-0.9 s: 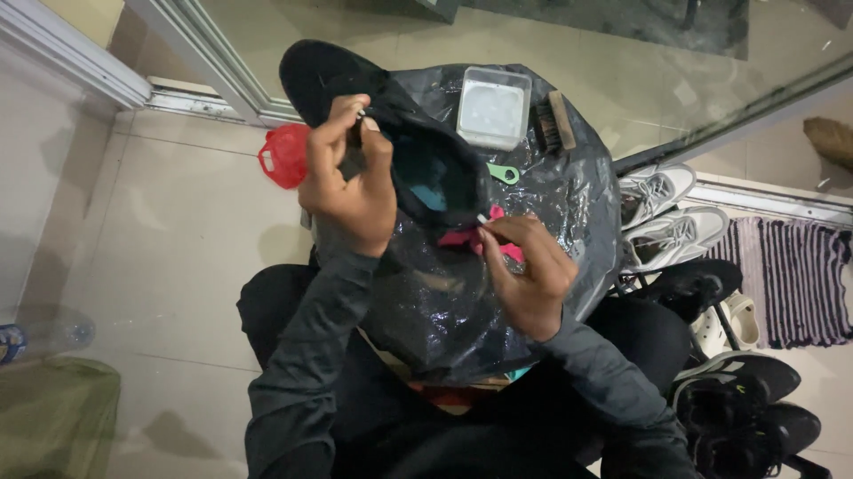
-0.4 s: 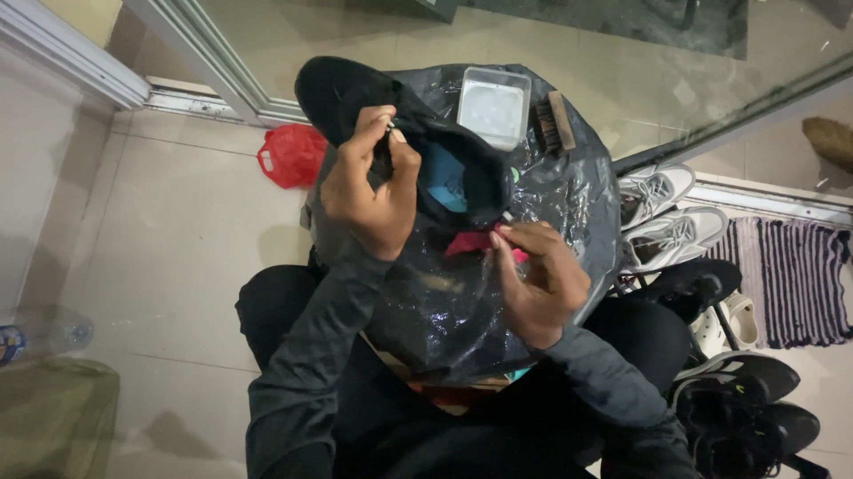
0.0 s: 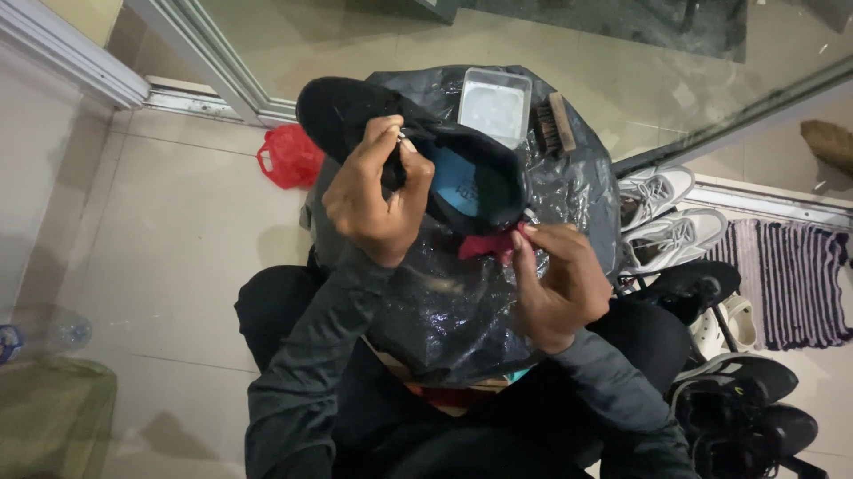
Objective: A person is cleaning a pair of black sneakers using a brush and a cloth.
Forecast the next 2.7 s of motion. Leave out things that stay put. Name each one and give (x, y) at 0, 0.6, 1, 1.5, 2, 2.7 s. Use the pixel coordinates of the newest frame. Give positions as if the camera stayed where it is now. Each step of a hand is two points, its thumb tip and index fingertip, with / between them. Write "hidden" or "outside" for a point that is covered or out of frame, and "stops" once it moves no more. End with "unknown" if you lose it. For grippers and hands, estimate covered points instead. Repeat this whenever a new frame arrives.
black sneaker with blue insole: (411, 149) (414, 158) (407, 152) (429, 157) (432, 163) (444, 182)
pink cloth: (494, 243) (477, 239) (482, 231) (495, 230) (509, 225) (535, 218)
left hand: (399, 135)/(396, 125) (418, 137)/(421, 131) (389, 132)/(394, 127) (419, 139)/(420, 135) (426, 145)/(427, 139) (462, 169)/(460, 168)
right hand: (515, 230)/(525, 229) (481, 234)/(482, 235) (502, 211)/(506, 212) (513, 206)/(516, 206) (564, 180)/(563, 183) (567, 199)/(570, 191)

